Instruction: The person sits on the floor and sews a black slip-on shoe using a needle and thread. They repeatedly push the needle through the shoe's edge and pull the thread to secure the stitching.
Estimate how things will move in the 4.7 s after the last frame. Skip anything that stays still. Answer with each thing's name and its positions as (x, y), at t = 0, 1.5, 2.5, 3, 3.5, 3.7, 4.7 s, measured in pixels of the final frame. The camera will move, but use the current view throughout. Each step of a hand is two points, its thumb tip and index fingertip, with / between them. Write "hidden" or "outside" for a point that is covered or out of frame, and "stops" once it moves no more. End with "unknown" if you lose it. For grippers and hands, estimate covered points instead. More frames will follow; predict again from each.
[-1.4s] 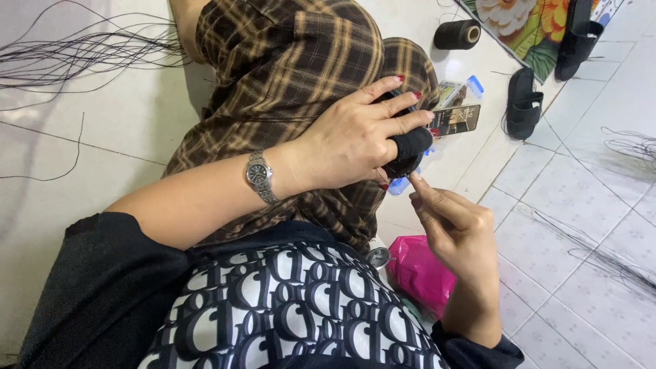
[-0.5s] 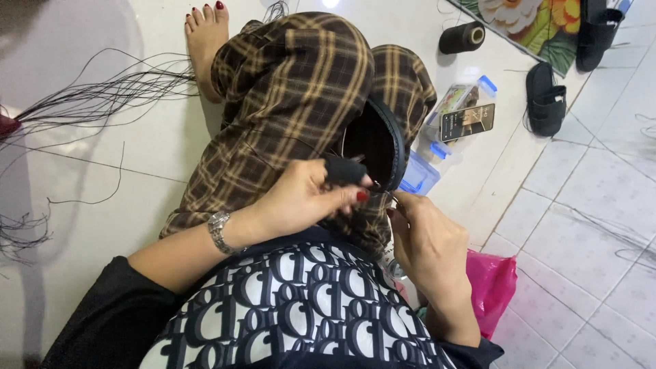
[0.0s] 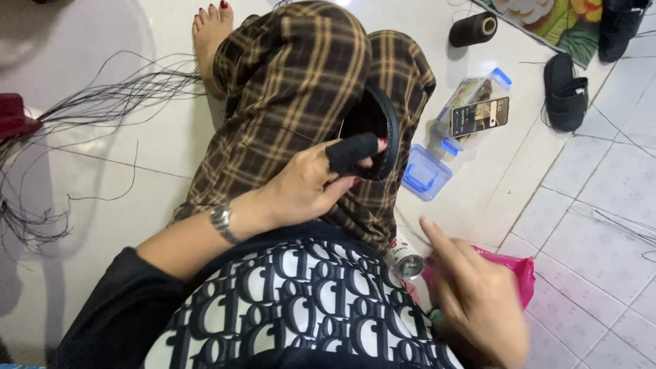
brown sandal with black sole: (375, 128) (383, 113) (383, 113) (383, 113) (383, 113) (383, 113) (399, 124)
wooden-handled sewing awl: (430, 242) hidden (423, 189) (428, 185) (437, 174) (429, 176) (424, 164)
black sewing thread: (381, 203) (366, 149) (381, 161) (388, 158) (346, 140) (353, 146) hidden
left hand: (355, 179)/(375, 143) (125, 32)/(81, 23) (383, 141)/(350, 146) (385, 142)/(351, 140) (117, 87)/(50, 60) (213, 65)/outside (390, 160)/(377, 138)
right hand: (436, 270)/(427, 224) (507, 210)/(547, 198) (397, 161)/(398, 165) (393, 168)/(396, 170) (422, 187)/(413, 154) (417, 184)/(405, 154) (427, 178)/(410, 147)

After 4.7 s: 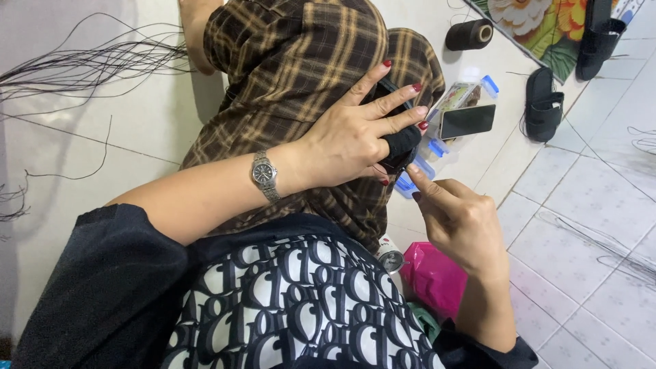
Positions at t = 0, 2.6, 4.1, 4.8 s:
brown sandal with black sole: (398, 138) (501, 132) (407, 162) (412, 158)
wooden-handled sewing awl: (422, 183) (543, 227) (442, 253) (465, 264)
black sewing thread: hidden (460, 160) (403, 224) (402, 233)
left hand: (387, 175)/(376, 152) (354, 201)/(362, 107) (389, 220)/(401, 208) (399, 212)/(411, 176)
right hand: (423, 197)/(411, 167) (567, 330)/(635, 269) (453, 275)/(436, 237) (419, 254)/(421, 250)

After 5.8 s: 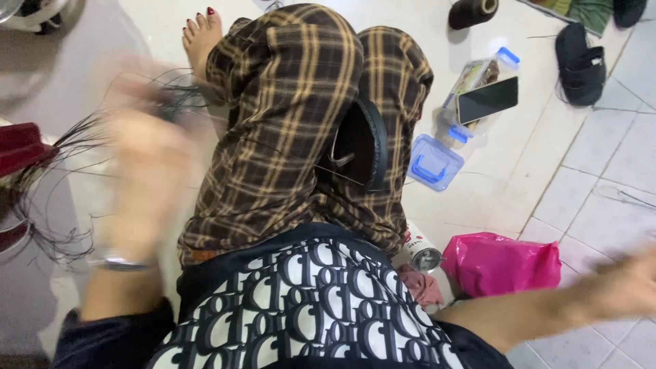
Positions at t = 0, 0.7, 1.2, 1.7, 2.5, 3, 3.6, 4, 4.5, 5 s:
brown sandal with black sole: (361, 144) (361, 144) (336, 108) (354, 135) (346, 137) (369, 144) (362, 137) (359, 138) (346, 139) (346, 139)
wooden-handled sewing awl: (392, 210) (414, 194) (440, 145) (396, 180) (394, 190) (405, 189) (397, 191) (392, 193) (385, 195) (376, 198)
black sewing thread: (338, 174) (372, 179) (355, 167) (344, 169) (332, 170) hidden hidden hidden (346, 177) (357, 194)
left hand: (202, 129)/(202, 100) (356, 161)/(329, 170) (318, 164)/(313, 137) (329, 181)/(323, 169) (203, 122)/(101, 56) (362, 184)/(345, 159) (366, 178)/(349, 161) (365, 177)/(350, 160) (335, 208)/(314, 206) (344, 204)/(351, 188)
right hand: (636, 238)/(649, 209) (388, 169)/(388, 172) (409, 144)/(415, 128) (365, 179)/(369, 144) (389, 201)/(367, 172) (406, 201)/(381, 167) (398, 189)/(374, 163) (389, 189)/(371, 166) (380, 208)/(376, 190) (388, 209)/(376, 188)

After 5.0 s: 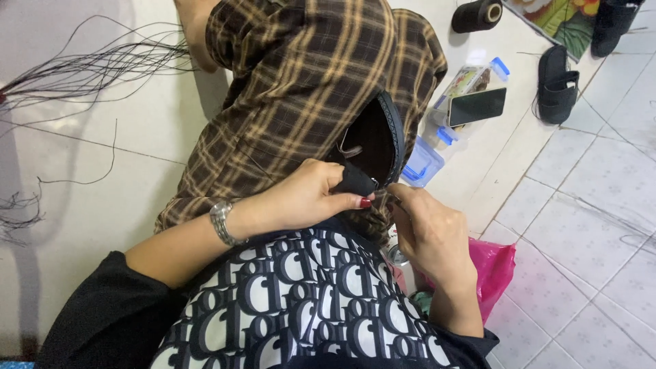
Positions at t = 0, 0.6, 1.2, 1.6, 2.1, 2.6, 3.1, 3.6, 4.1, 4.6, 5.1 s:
brown sandal with black sole: (375, 139) (385, 132) (388, 132) (386, 130) (377, 136) stops
wooden-handled sewing awl: (393, 199) (439, 246) (437, 241) (433, 229) (386, 221) (391, 213) (396, 206) (415, 212) (455, 190) (441, 168) (409, 208)
black sewing thread: (373, 193) (379, 202) (385, 213) (384, 213) (355, 200) (343, 172) (357, 187) (366, 185) (384, 185) (378, 179) (359, 193)
left hand: (360, 202)/(368, 186) (377, 196)/(365, 160) (372, 187)/(387, 143) (372, 191)/(382, 154) (351, 221)/(344, 207) (126, 50)/(97, 43) (352, 173)/(330, 174) (355, 170)/(322, 173) (355, 166)/(327, 174) (360, 154)/(327, 165) (355, 189)/(329, 175)
right hand: (399, 210)/(391, 188) (434, 279)/(415, 222) (390, 246)/(397, 234) (403, 233)/(404, 229) (368, 217)/(366, 203) (598, 248)/(600, 241) (363, 191)/(365, 194) (382, 205)/(381, 208) (431, 186)/(430, 190) (425, 153)/(423, 160) (372, 200)/(379, 184)

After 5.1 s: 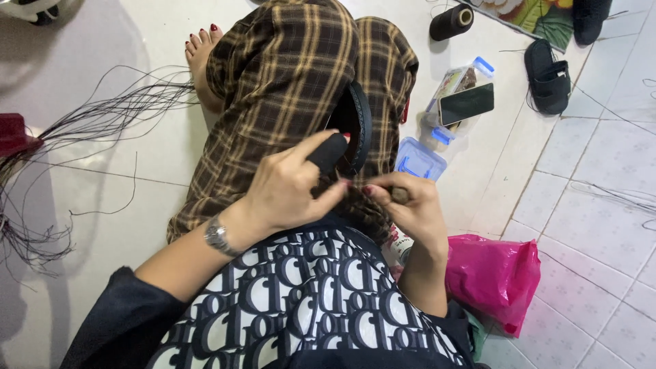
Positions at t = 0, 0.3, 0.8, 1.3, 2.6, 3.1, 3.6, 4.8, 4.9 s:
brown sandal with black sole: (352, 125) (346, 127) (349, 125) (349, 136) (346, 130) (320, 115) (350, 139) (337, 102) (340, 104)
wooden-handled sewing awl: (400, 194) (449, 183) (417, 206) (444, 156) (388, 139) (418, 160) (392, 215) (421, 155) (422, 154)
black sewing thread: (351, 184) (381, 176) (381, 187) (360, 184) hidden (337, 181) (348, 202) (351, 153) (353, 154)
left hand: (346, 180)/(321, 171) (356, 179)/(324, 180) (359, 179)/(328, 176) (340, 221)/(318, 217) (330, 180)/(305, 183) (315, 189)/(306, 165) (341, 212)/(336, 211) (362, 188)/(375, 177) (359, 181)/(368, 189)
right hand: (365, 190)/(369, 175) (430, 171)/(427, 162) (379, 197)/(374, 195) (430, 141)/(422, 151) (355, 140)/(370, 121) (388, 162)/(391, 133) (358, 215)/(356, 195) (394, 154)/(405, 116) (394, 155)/(403, 116)

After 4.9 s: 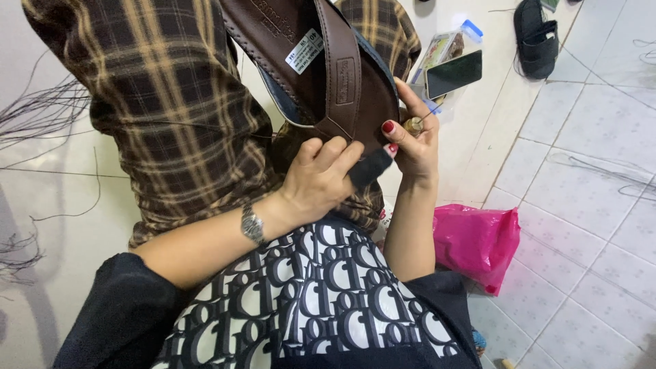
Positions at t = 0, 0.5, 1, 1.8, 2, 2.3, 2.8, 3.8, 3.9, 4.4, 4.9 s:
brown sandal with black sole: (322, 70) (297, 86) (308, 87) (356, 88) (363, 96) (351, 85) (349, 86) (347, 88) (343, 85) stops
wooden-handled sewing awl: (415, 124) (425, 99) (430, 98) (397, 142) (406, 153) (399, 159) (394, 171) (480, 128) (473, 129) (472, 143) (479, 158)
black sewing thread: (340, 129) (372, 218) (370, 209) (359, 167) (356, 157) (352, 141) (353, 147) (408, 128) (407, 126) (400, 124) (319, 135)
left hand: (348, 159)/(359, 167) (351, 290)/(361, 271) (347, 280)/(342, 276) (342, 155)/(312, 123) (348, 134)/(363, 82) (343, 147)/(338, 137) (351, 159)/(337, 138) (347, 148)/(339, 117) (345, 143)/(338, 119) (348, 135)/(339, 99) outside
right hand: (384, 127)/(393, 81) (401, 112)/(388, 73) (402, 111)/(391, 72) (362, 136)/(374, 107) (371, 136)/(382, 116) (369, 136)/(374, 128) (360, 151)/(359, 150) (469, 110)/(471, 103) (460, 103)/(474, 90) (451, 116)/(460, 101) (459, 135)/(467, 123)

